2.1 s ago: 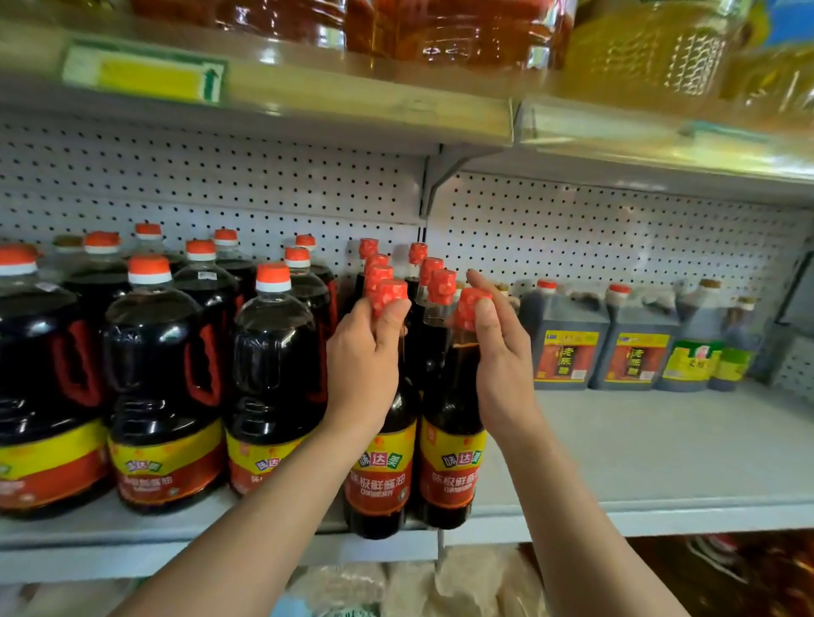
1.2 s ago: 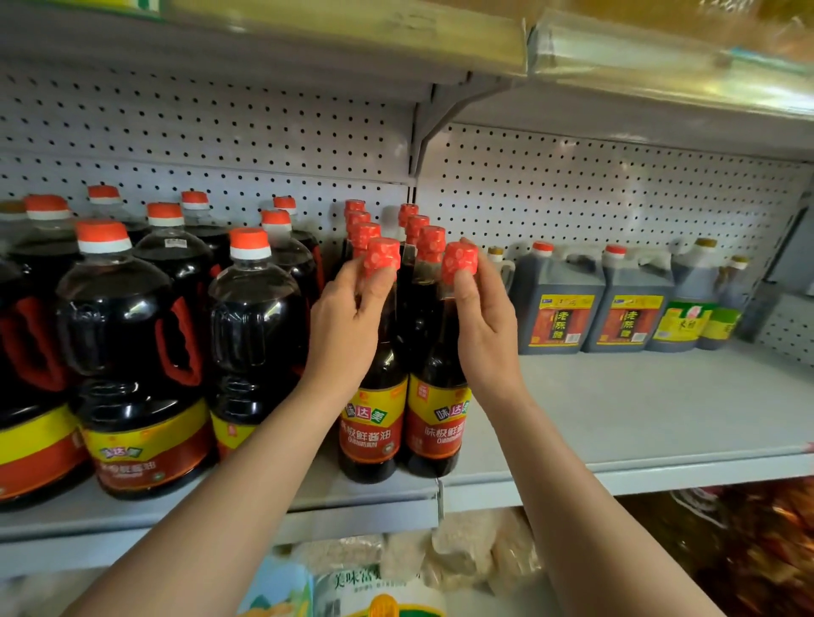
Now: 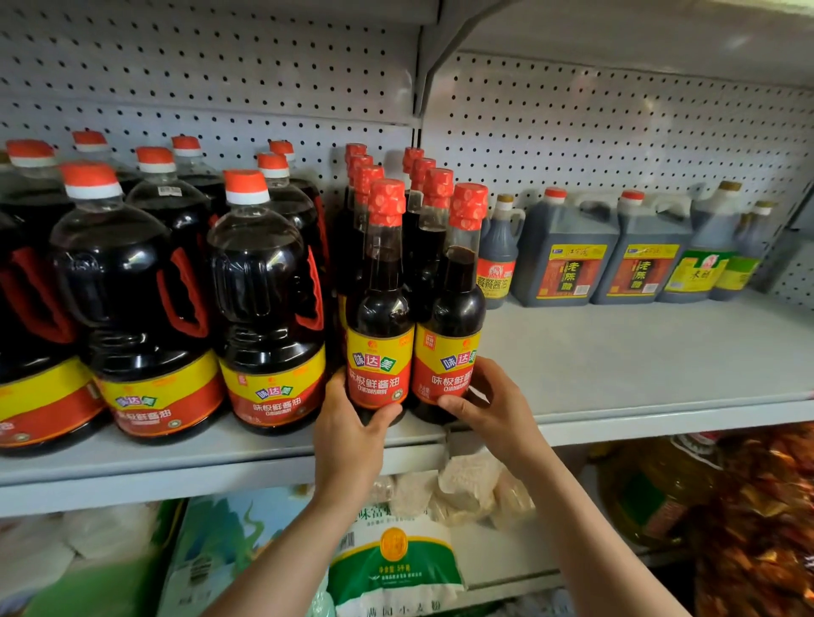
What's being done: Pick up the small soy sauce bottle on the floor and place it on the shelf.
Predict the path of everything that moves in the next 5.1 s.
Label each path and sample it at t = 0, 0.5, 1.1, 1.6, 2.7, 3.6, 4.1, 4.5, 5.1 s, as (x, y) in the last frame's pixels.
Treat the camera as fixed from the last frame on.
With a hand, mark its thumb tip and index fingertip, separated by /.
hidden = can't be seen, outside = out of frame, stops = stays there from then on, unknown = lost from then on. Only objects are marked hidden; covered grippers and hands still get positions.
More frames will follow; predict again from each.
tall red-capped soy sauce bottle: (380, 326) (370, 315) stops
tall red-capped soy sauce bottle: (449, 327) (438, 314) (437, 313) (435, 309) stops
left hand: (400, 403)/(356, 363) (392, 389)/(345, 357) (382, 390)/(344, 407) (380, 383)/(347, 380) (394, 398)/(350, 383) outside/(474, 576) outside outside outside
right hand: (440, 396)/(455, 362) (427, 382)/(446, 348) (428, 381)/(450, 351) (428, 381)/(448, 353) (437, 380)/(467, 347) outside outside outside outside

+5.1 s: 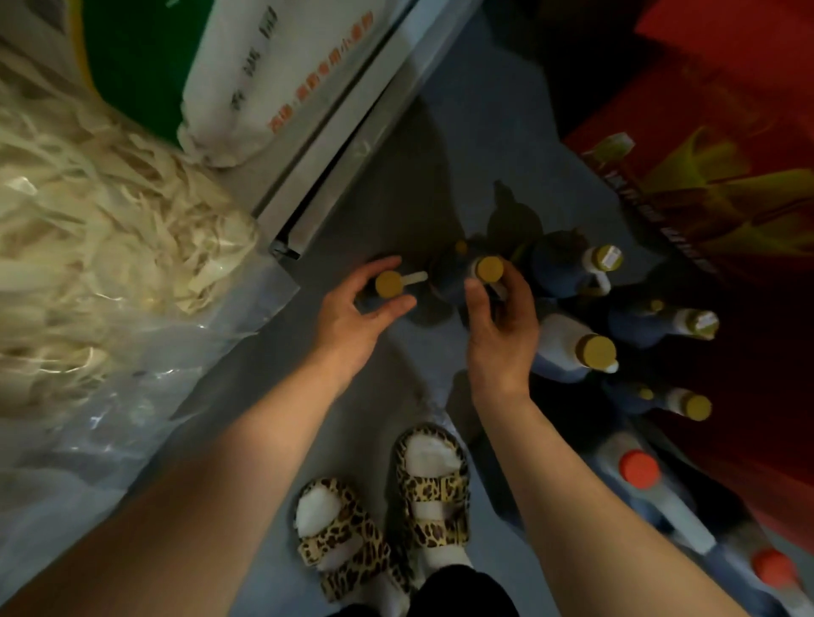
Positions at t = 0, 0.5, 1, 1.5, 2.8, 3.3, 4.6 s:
small gold-capped soy sauce bottle with spout: (385, 293) (387, 283) (381, 268) (373, 370) hidden hidden hidden
small gold-capped soy sauce bottle with spout: (468, 275) (453, 260) (448, 255) (476, 332) hidden hidden hidden
left hand: (410, 302)/(398, 261) (398, 291)/(391, 249) (389, 235)/(380, 230) (378, 271)/(365, 310) unknown
right hand: (473, 280)/(494, 262) (444, 244)/(458, 224) (448, 212)/(446, 211) (497, 239)/(478, 257) unknown

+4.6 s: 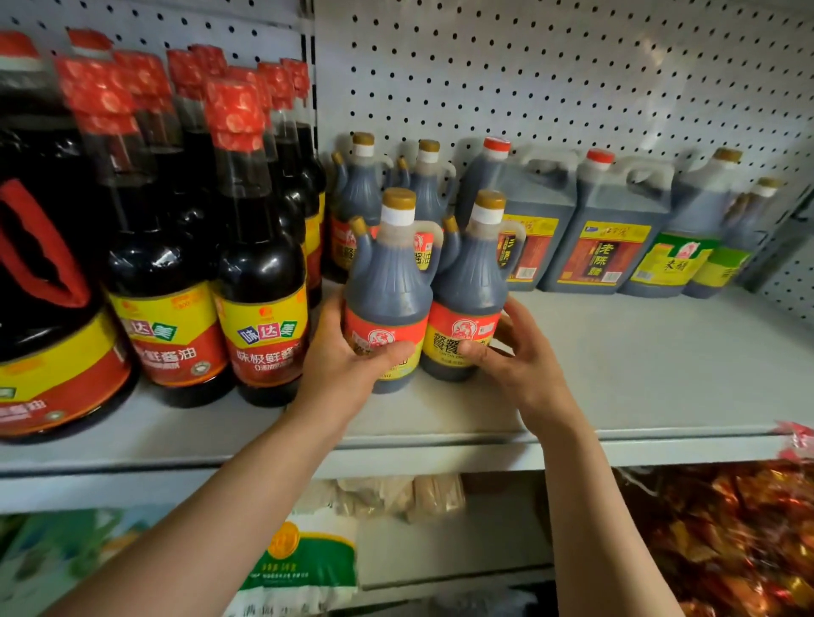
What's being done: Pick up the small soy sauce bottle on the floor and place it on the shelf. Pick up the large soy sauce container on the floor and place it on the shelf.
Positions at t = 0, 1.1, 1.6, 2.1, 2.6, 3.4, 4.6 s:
small gold-capped soy sauce bottle with spout: (388, 299) (369, 238) stops
small gold-capped soy sauce bottle with spout: (467, 293) (435, 246) (434, 254) stops
left hand: (414, 346)/(368, 284) (393, 271)/(337, 246) (428, 275)/(350, 269) (487, 429)/(442, 343) outside outside outside
right hand: (458, 347)/(480, 297) (430, 284)/(442, 262) (458, 301)/(490, 273) (519, 451)/(571, 411) outside outside outside

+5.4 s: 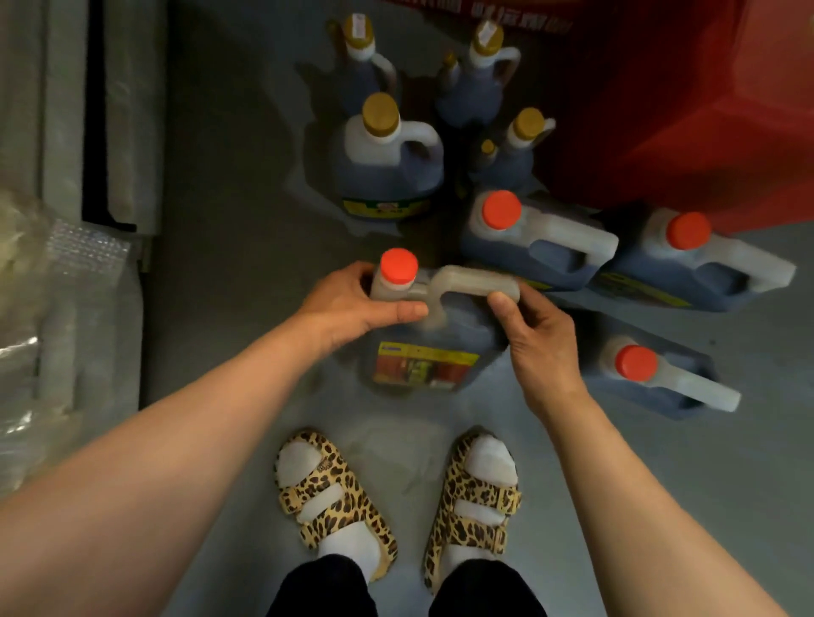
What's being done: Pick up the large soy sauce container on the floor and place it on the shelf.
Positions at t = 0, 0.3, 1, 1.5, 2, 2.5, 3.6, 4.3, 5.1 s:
large red-capped jug: (436, 331) (394, 435) hidden hidden hidden hidden hidden hidden hidden
left hand: (432, 317)/(398, 282) (351, 369)/(341, 385) unknown
right hand: (490, 298)/(489, 280) (423, 348)/(419, 313) unknown

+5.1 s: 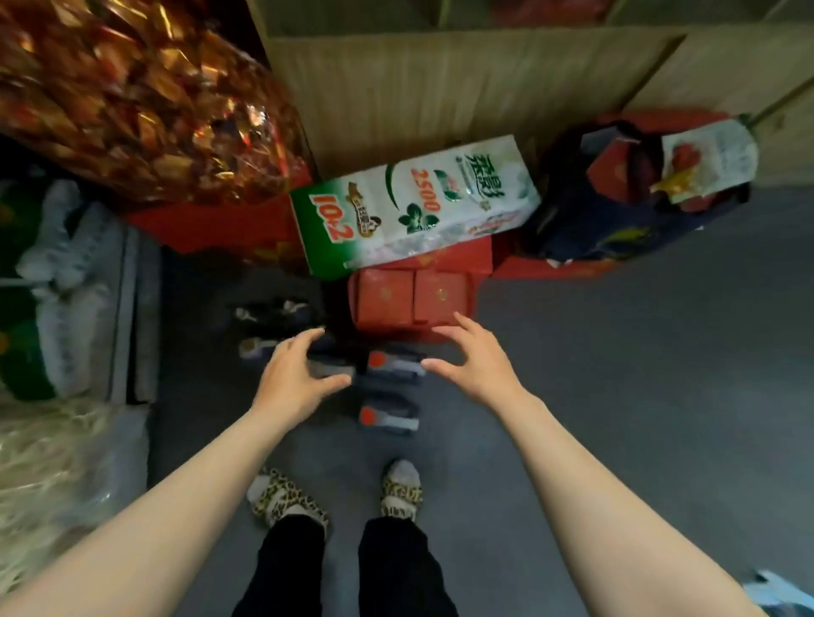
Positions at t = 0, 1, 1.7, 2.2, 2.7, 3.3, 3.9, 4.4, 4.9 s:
large red-capped jug: (388, 417) (389, 416) (375, 432) (298, 445) outside hidden hidden hidden hidden
left hand: (351, 379)/(321, 331) (370, 432)/(367, 390) (357, 419)/(359, 406) (264, 399)/(281, 406) outside unknown
right hand: (421, 361)/(433, 328) (395, 431)/(401, 415) (390, 423)/(395, 415) (309, 395)/(330, 401) outside unknown

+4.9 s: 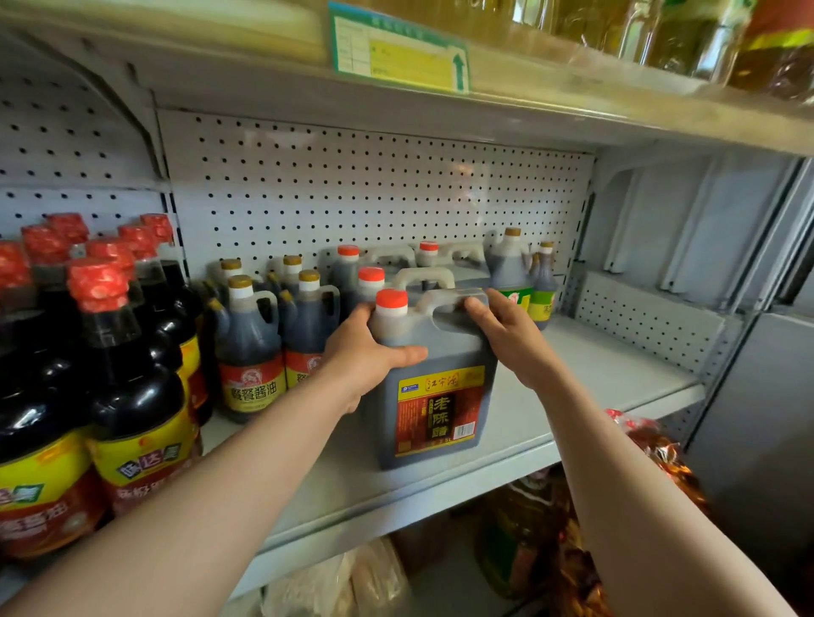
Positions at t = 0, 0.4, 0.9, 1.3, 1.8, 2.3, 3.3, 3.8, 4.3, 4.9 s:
large red-capped jug: (434, 382) (439, 381) (438, 381) (436, 375) (429, 354) (425, 355) (347, 403) hidden hidden hidden
left hand: (427, 353)/(393, 307) (436, 368)/(385, 251) (435, 383)/(413, 268) (434, 374)/(412, 266) (428, 353)/(406, 263) (426, 346)/(400, 253) outside unknown
right hand: (463, 295)/(465, 315) (458, 364)/(469, 271) (467, 379)/(460, 282) (464, 369)/(457, 277) (451, 351)/(446, 267) (454, 352)/(469, 263) outside unknown

